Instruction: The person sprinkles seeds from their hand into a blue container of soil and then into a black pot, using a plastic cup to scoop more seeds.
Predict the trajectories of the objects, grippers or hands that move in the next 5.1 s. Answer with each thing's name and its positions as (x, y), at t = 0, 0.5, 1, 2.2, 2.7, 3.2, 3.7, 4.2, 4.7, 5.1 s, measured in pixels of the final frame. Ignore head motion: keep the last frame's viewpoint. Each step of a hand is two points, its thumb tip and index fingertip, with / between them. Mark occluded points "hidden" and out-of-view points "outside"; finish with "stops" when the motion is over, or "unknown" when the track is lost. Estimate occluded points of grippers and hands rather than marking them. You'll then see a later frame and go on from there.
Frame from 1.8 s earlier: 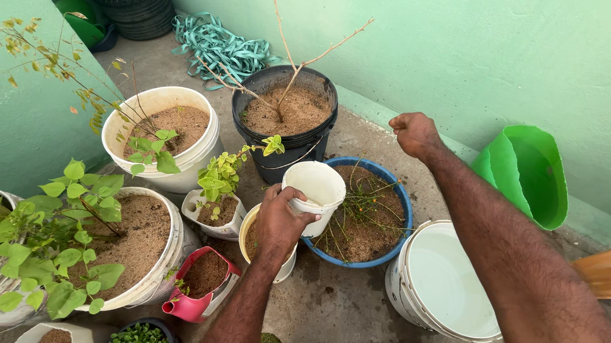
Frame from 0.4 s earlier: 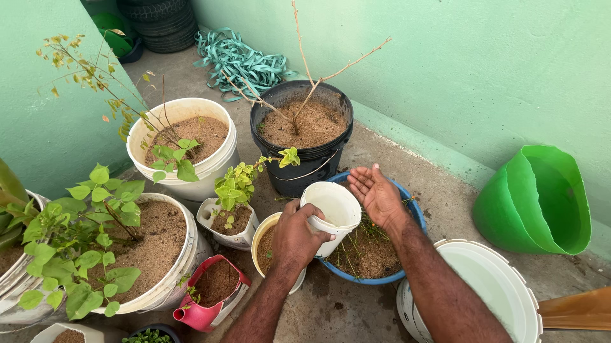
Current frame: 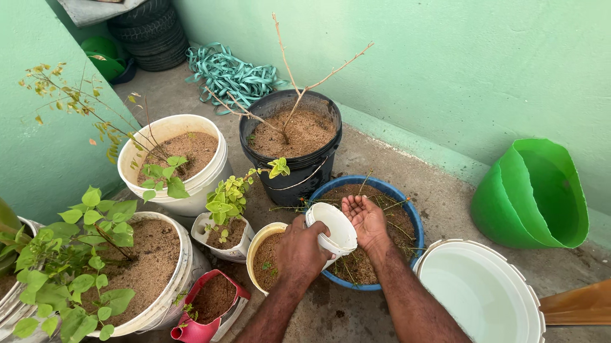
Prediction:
small white plastic cup: (331, 231) (328, 234) (309, 227) (321, 229) (326, 225) (329, 227) (333, 228) (330, 230) (303, 221) (298, 216)
left hand: (334, 260)/(325, 234) (330, 258)/(320, 232) (315, 252)/(300, 232) (327, 254)/(311, 232) (331, 251)/(317, 231) (335, 253)/(319, 232) (336, 260)/(328, 234) (332, 256)/(320, 232) (308, 247)/(293, 226) (304, 242)/(288, 222)
right hand: (364, 196)/(358, 200) (363, 198)/(359, 201) (376, 101)/(366, 113) (379, 162)/(386, 176) (382, 174)/(381, 175) (365, 176)/(359, 175) (366, 193)/(360, 197) (366, 196)/(363, 197) (360, 157)/(352, 162) (353, 147)/(351, 143)

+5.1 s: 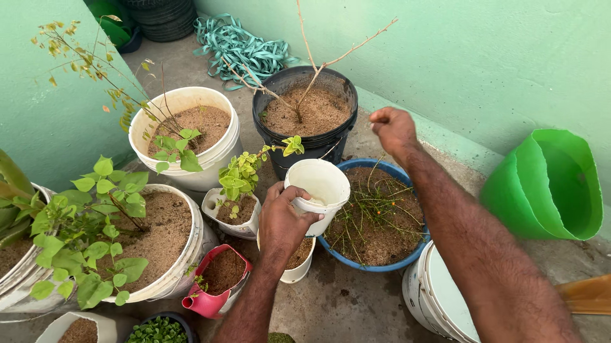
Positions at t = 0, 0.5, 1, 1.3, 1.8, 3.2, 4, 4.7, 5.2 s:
small white plastic cup: (317, 193) (323, 196) (331, 199) (333, 201) (340, 207) (338, 196) (325, 191) (326, 196) (325, 198)
left hand: (322, 219)/(307, 199) (328, 223)/(313, 201) (336, 226)/(322, 203) (337, 226)/(323, 205) (342, 234)/(330, 212) (341, 222)/(330, 202) (331, 217)/(316, 196) stops
right hand: (373, 127)/(371, 123) (441, 143)/(440, 142) (451, 141)/(443, 135) (442, 146)/(436, 141) (385, 169)/(378, 168) (376, 178)/(372, 178) (408, 132)/(400, 145) (392, 211)/(393, 212) (401, 202)/(401, 201)

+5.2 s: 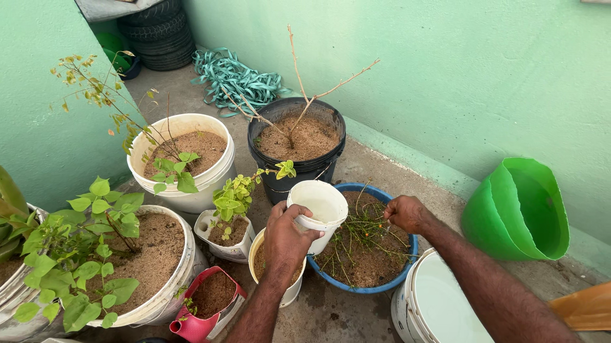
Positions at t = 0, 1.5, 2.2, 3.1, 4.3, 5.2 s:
small white plastic cup: (317, 213) (348, 218) (320, 214) (314, 215) (333, 222) (347, 223)
left hand: (324, 236)/(309, 216) (344, 245)/(342, 225) (324, 237)/(312, 215) (320, 239)/(306, 217) (335, 247)/(324, 225) (345, 252)/(339, 228)
right hand: (390, 220)/(389, 219) (377, 202)/(372, 203) (372, 147)/(363, 147) (405, 188)/(397, 179) (377, 190)/(379, 183) (379, 204)/(371, 204)

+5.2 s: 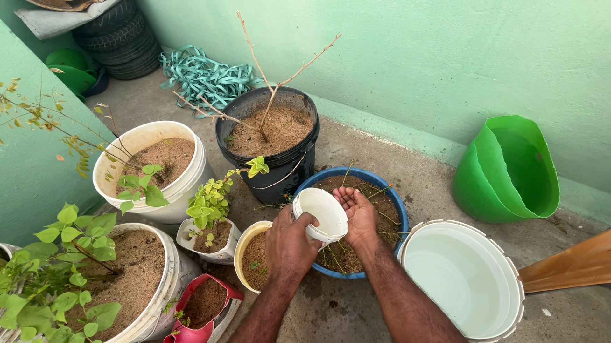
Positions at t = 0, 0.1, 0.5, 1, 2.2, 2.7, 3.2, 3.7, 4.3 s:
small white plastic cup: (320, 217) (322, 217) (326, 216) (312, 211) (259, 212) (267, 212) (287, 213) (318, 217) (333, 209)
left hand: (322, 247)/(313, 223) (324, 247)/(317, 220) (326, 244)/(322, 222) (318, 236)/(303, 217) (271, 234)/(252, 216) (278, 234)/(259, 215) (295, 236)/(278, 216) (323, 243)/(311, 220) (334, 239)/(328, 216)
right hand: (356, 190)/(347, 191) (356, 192)/(347, 192) (357, 196)/(350, 196) (374, 168)/(367, 166) (312, 162)/(306, 156) (343, 201)/(334, 202) (384, 183)/(380, 184) (358, 176)/(347, 179) (361, 189)/(354, 189)

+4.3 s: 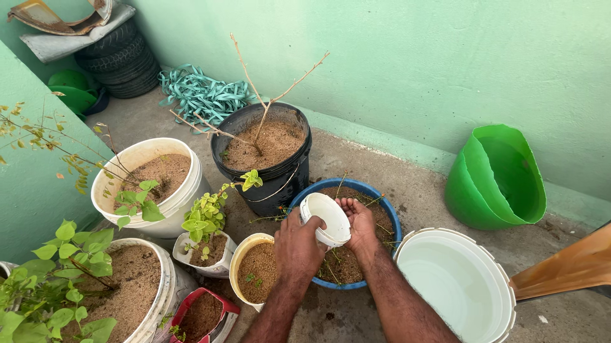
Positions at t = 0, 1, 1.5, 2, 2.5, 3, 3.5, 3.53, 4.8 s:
small white plastic cup: (325, 220) (301, 214) (271, 222) (254, 226) (242, 224) (254, 227) (260, 229) (260, 228) (296, 225)
left hand: (325, 249)/(320, 227) (309, 235)/(293, 219) (280, 243)/(263, 226) (265, 249)/(249, 231) (254, 247)/(236, 230) (264, 252)/(248, 234) (270, 254)/(253, 235) (270, 253)/(253, 235) (305, 248)/(288, 231)
right hand: (354, 200)/(347, 200) (355, 182)/(350, 182) (369, 145)/(365, 145) (340, 125)/(330, 125) (305, 105)/(297, 116) (343, 134)/(347, 148) (360, 126)/(361, 121) (358, 128)/(358, 122) (342, 225)/(327, 197)

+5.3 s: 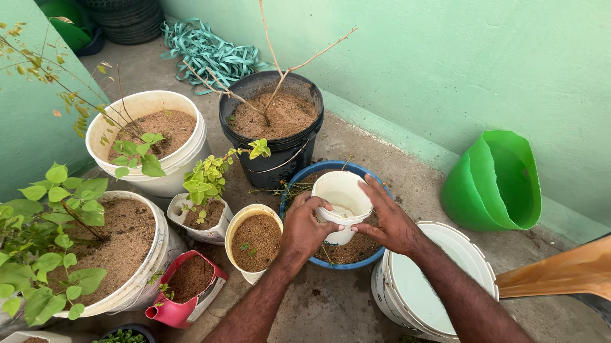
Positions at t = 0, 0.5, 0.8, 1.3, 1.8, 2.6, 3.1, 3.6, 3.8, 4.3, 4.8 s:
small white plastic cup: (342, 205) (376, 194) (384, 193) (406, 190) (399, 197) (389, 202) (385, 206) (400, 192) (408, 187) (430, 184) (437, 184)
left hand: (341, 230)/(329, 209) (375, 225)/(362, 204) (384, 222)/(370, 201) (402, 212)/(386, 185) (339, 166)/(351, 168) (341, 171)/(350, 176) (338, 179)/(346, 183) (325, 154)/(337, 157) (323, 136)/(331, 136) (369, 140)/(371, 141) (354, 187)/(359, 186)
right hand: (354, 231)/(362, 182) (416, 201)/(384, 199) (420, 202)/(401, 196) (386, 219)/(426, 180) (390, 230)/(427, 179) (386, 233)/(413, 180) (382, 238)/(409, 182) (388, 219)/(422, 178) (396, 215)/(429, 173) (414, 211)/(449, 174) (421, 212)/(460, 173)

